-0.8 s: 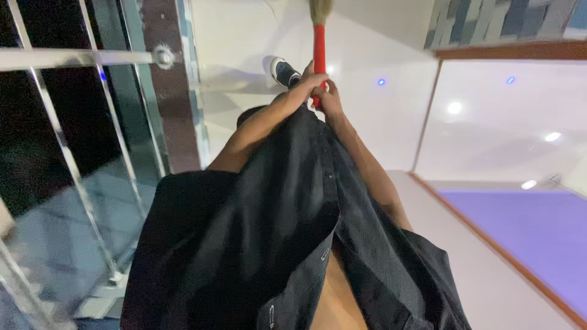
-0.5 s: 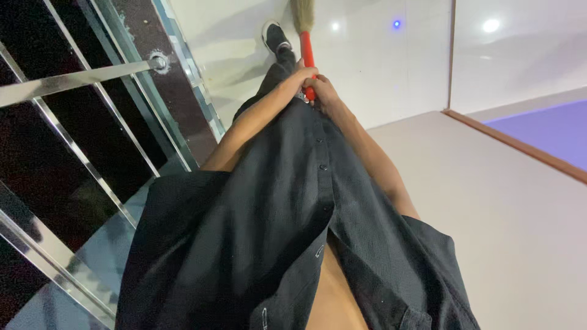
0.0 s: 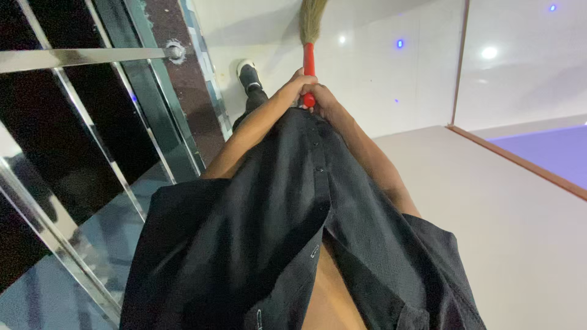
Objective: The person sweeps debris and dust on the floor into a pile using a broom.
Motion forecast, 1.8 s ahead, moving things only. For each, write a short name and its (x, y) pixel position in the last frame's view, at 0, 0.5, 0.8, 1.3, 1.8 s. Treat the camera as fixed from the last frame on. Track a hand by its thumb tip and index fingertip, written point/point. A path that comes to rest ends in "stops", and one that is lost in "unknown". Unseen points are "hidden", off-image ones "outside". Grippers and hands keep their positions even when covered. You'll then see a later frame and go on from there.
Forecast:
grass broom with red handle: (309, 53) (210, 3) outside outside outside
left hand: (318, 77)/(314, 69) (238, 35)/(234, 30) (216, 15)/outside (241, 14)/outside (265, 26)/(256, 11)
right hand: (303, 90)/(302, 91) (223, 51)/(223, 49) (194, 37)/(195, 19) (219, 40)/(228, 16) (243, 47)/(245, 42)

